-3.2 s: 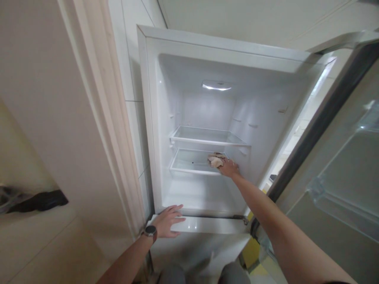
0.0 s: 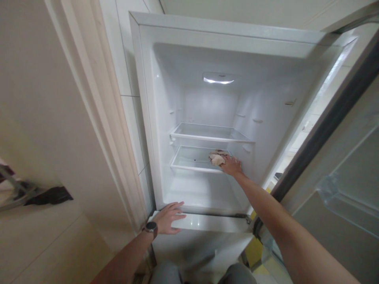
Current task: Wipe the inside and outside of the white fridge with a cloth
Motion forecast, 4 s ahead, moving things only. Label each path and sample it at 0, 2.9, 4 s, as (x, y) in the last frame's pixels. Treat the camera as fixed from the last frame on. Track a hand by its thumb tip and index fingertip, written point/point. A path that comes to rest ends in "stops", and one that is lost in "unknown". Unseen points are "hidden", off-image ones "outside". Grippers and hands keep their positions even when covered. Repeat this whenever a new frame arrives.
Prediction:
beige patterned cloth: (219, 159) (189, 134) hidden
right hand: (219, 163)/(221, 158) (187, 134)/(191, 131) unknown

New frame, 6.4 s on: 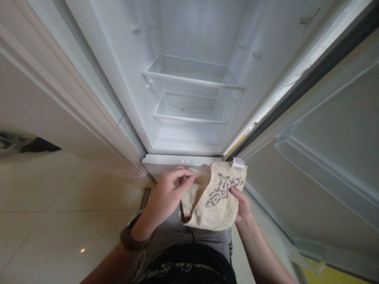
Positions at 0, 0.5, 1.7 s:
left hand: (193, 175)/(197, 180) (204, 194)/(207, 188) (199, 186)/(198, 179)

